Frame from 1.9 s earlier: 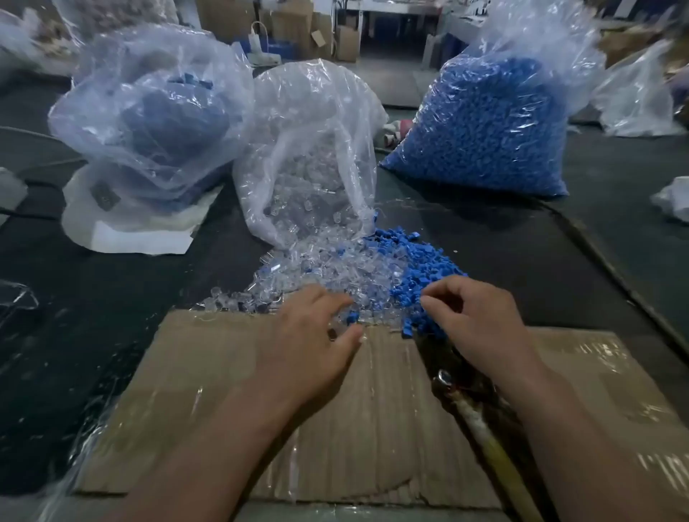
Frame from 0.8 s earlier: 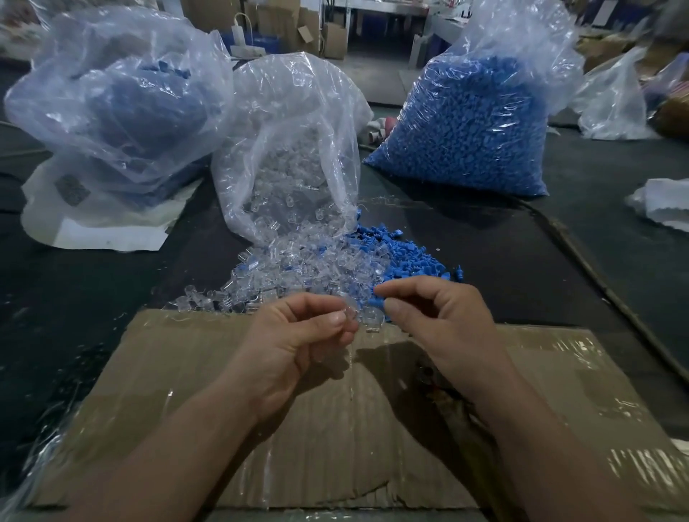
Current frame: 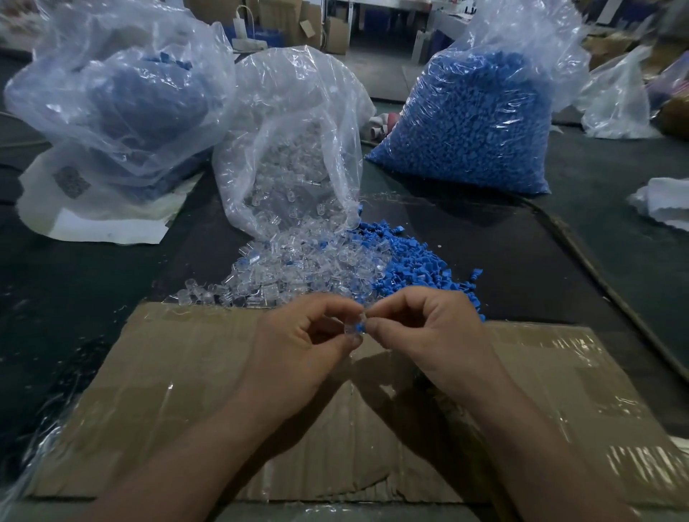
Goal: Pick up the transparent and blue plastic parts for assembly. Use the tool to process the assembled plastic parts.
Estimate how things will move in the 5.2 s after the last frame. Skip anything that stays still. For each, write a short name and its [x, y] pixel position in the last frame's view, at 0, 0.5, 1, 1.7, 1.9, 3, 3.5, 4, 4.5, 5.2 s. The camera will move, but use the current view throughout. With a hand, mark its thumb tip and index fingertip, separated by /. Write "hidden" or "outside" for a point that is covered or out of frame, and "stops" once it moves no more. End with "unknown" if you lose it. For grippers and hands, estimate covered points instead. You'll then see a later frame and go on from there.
metal pliers with taped handle: hidden hidden hidden hidden hidden [457, 409] [446, 391] [404, 306] [396, 326] [384, 329]
small blue plastic part: [360, 326] [353, 324] [361, 315] [359, 320] [358, 321] [351, 326] [348, 322] [335, 306] stops
small clear plastic part: [351, 327] [349, 326] [351, 317] [347, 320] [346, 322] [343, 328] [341, 324] [330, 310] [333, 308] hidden
left hand: [361, 337]/[372, 306] [366, 332]/[364, 312] [363, 338]/[365, 319] [349, 342]/[360, 326] [351, 344]/[361, 327] [352, 337]/[350, 327] [348, 334]/[346, 328] [337, 322]/[338, 315] [342, 315]/[343, 306] [342, 316]/[341, 305]
right hand: [356, 326]/[358, 322] [353, 339]/[341, 311] [361, 328]/[361, 315] [349, 337]/[347, 314] [349, 336]/[344, 312] [438, 379]/[437, 345] [438, 427]/[441, 371] [401, 327]/[394, 306] [392, 350]/[390, 320] [371, 346]/[390, 340]

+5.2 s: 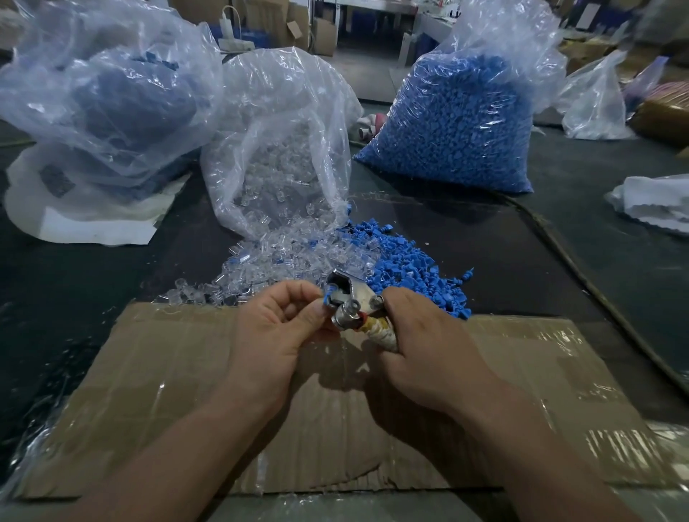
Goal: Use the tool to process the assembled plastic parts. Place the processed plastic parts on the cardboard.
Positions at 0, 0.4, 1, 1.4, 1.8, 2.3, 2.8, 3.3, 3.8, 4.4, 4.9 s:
metal pliers with taped handle: [375, 323] [372, 325] [369, 326] [373, 322] [379, 361] [371, 368] [370, 375] stops
small blue plastic part: [327, 295] [323, 296] [320, 297] [320, 290] [314, 347] [292, 378] stops
small clear plastic part: hidden hidden hidden [316, 296] [315, 336] [291, 388] stops
small clear plastic part: hidden hidden hidden hidden hidden hidden hidden hidden [311, 286] [312, 291] [319, 297]
left hand: [333, 309]/[332, 299] [331, 310]/[332, 302] [328, 309]/[327, 303] [321, 299]/[318, 291] [314, 339]/[310, 336] [289, 292]/[287, 281] [292, 292]/[291, 286] [301, 285]/[313, 258] [319, 302]/[318, 276] [319, 306]/[317, 282] [329, 314]/[329, 291]
right hand: [362, 339]/[380, 332] [356, 338]/[375, 334] [350, 338]/[372, 335] [366, 338]/[373, 326] [354, 392]/[360, 344] [345, 416]/[346, 336] [371, 308]/[380, 317] [375, 307]/[377, 289] [381, 297]/[380, 293] [391, 290]/[391, 291] [383, 291]/[378, 292]

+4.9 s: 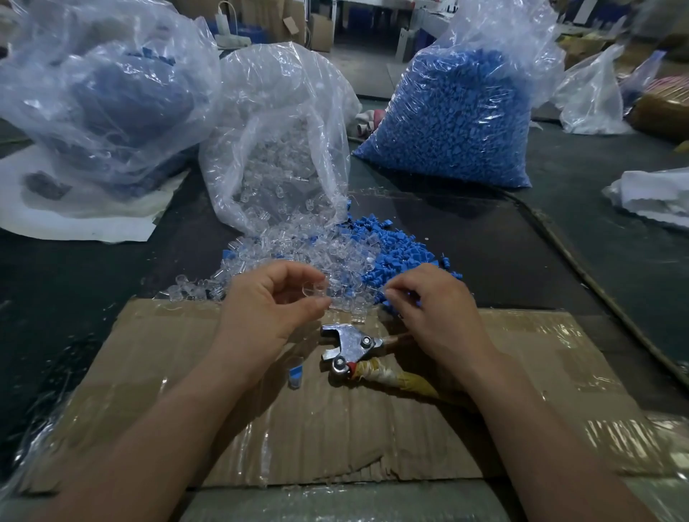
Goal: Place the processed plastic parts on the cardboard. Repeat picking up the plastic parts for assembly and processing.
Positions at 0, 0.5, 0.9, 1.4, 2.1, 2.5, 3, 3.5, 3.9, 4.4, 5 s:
metal pliers with taped handle: [382, 366] [382, 366] [382, 366] [382, 366] [382, 366] [382, 366] [382, 366] [371, 332] [389, 289] [359, 307] [366, 310]
small blue plastic part: hidden [327, 289] [336, 304] [342, 298] [340, 300] [336, 310] [325, 292] [316, 282] [317, 282] [312, 278] [316, 284]
small clear plastic part: [321, 292] [321, 293] [330, 307] [332, 307] [332, 302] [331, 309] [319, 294] [312, 286] [313, 287] hidden hidden
left hand: [331, 308]/[331, 286] [336, 304]/[331, 291] [332, 315]/[342, 297] [347, 316]/[347, 298] [330, 315]/[339, 304] [333, 319]/[337, 309] [327, 303]/[325, 297] [315, 294]/[314, 288] stops
right hand: [384, 286]/[380, 287] [325, 286]/[327, 289] [328, 307]/[335, 311] [339, 310]/[331, 284] [331, 313]/[325, 276] [329, 322]/[327, 274] [376, 387]/[367, 316] [374, 352]/[387, 340] [389, 311]/[401, 302] [345, 328]/[368, 312] [347, 325]/[369, 321]

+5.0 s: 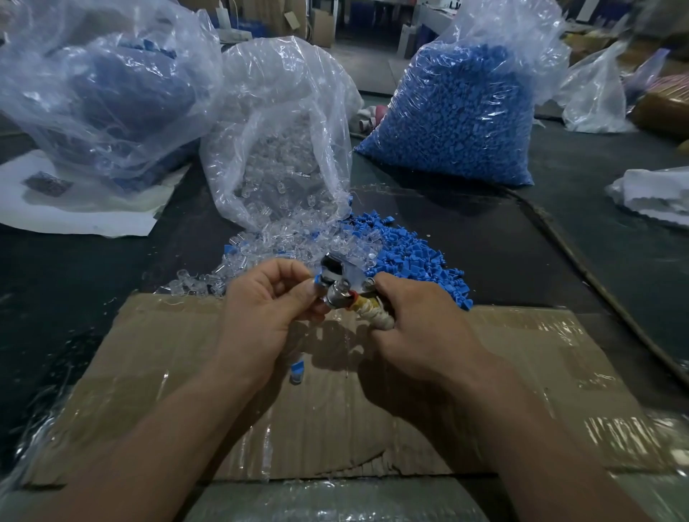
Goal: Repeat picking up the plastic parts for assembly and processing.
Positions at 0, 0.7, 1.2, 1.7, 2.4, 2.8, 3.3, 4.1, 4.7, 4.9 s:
metal pliers with taped handle: [368, 306] [381, 304] [369, 329] [364, 337] [372, 348] stops
small blue plastic part: [318, 280] [325, 325] [316, 403] stops
small clear plastic part: hidden [325, 315] [330, 400] stops
left hand: [322, 289]/[320, 284] [324, 329]/[325, 324] [289, 278]/[296, 269] [313, 288]/[311, 264] [309, 281]/[314, 268] [318, 289]/[317, 260] [326, 297]/[322, 290] [322, 292]/[321, 283] stops
right hand: [349, 322]/[370, 317] [372, 318]/[379, 297] [342, 362]/[355, 309] [333, 346]/[351, 314] [381, 287]/[383, 268] [399, 277]/[389, 262] [373, 275]/[371, 243] [369, 288]/[361, 285] [386, 278]/[367, 269] [392, 279]/[380, 265]

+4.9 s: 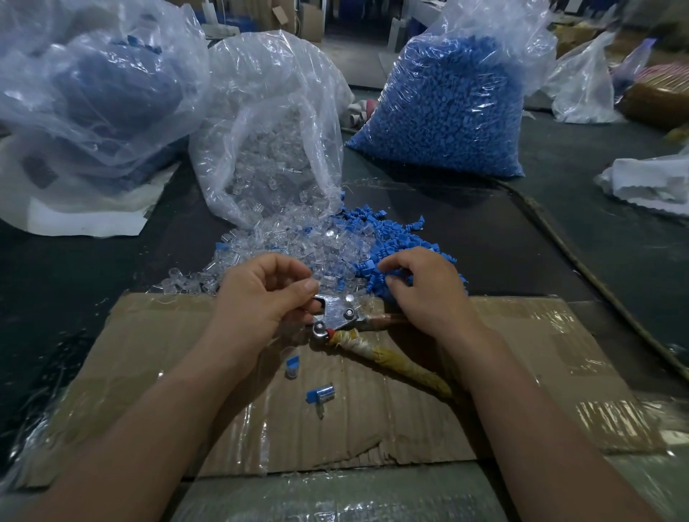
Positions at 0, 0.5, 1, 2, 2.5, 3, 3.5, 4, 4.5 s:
small blue plastic part: hidden hidden hidden [326, 281] [327, 281] [327, 288] [332, 289] [328, 297] [317, 280]
small clear plastic part: [314, 279] [315, 281] [315, 281] [319, 284] [323, 287] [322, 289] [321, 292] [323, 296] [312, 283]
left hand: [315, 289]/[314, 278] [318, 291]/[317, 281] [318, 289]/[317, 281] [323, 289]/[323, 281] [322, 290]/[326, 281] [327, 296]/[325, 290] [317, 302]/[331, 295] [326, 306]/[329, 298] [316, 291]/[313, 282]
right hand: [385, 272]/[373, 259] [364, 277]/[357, 261] [364, 284]/[361, 275] [331, 277]/[324, 261] [318, 286]/[321, 279] [318, 300]/[316, 269] [329, 298]/[325, 263] [326, 301]/[319, 275] [360, 390]/[352, 309]

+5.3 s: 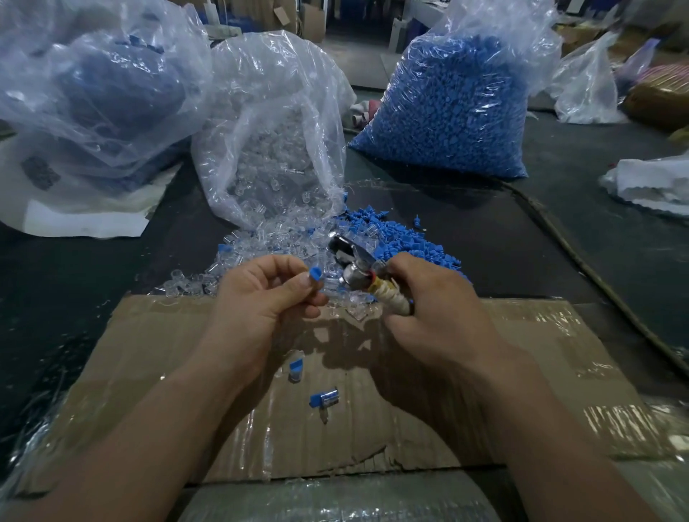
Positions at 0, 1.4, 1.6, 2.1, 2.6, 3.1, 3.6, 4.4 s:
metal pliers with taped handle: [384, 288] [364, 299] [364, 299] [394, 285] [368, 317] [366, 328] [373, 340] [375, 343]
small blue plastic part: [315, 273] [312, 273] [312, 272] [334, 369] [312, 383] stops
small clear plastic part: [312, 279] hidden hidden [334, 360] [320, 375] stops
left hand: [314, 287]/[313, 279] [315, 279]/[314, 278] [315, 279]/[317, 277] [341, 353]/[347, 356] [315, 297]/[320, 269] [317, 297]/[317, 290] [300, 281]/[307, 253] [319, 294]/[321, 272]
right hand: [380, 307]/[381, 290] [347, 316]/[366, 310] [346, 314]/[362, 308] [396, 302]/[394, 276] [352, 331]/[358, 309] [343, 365]/[356, 307] [348, 318]/[364, 302] [379, 276]/[369, 266]

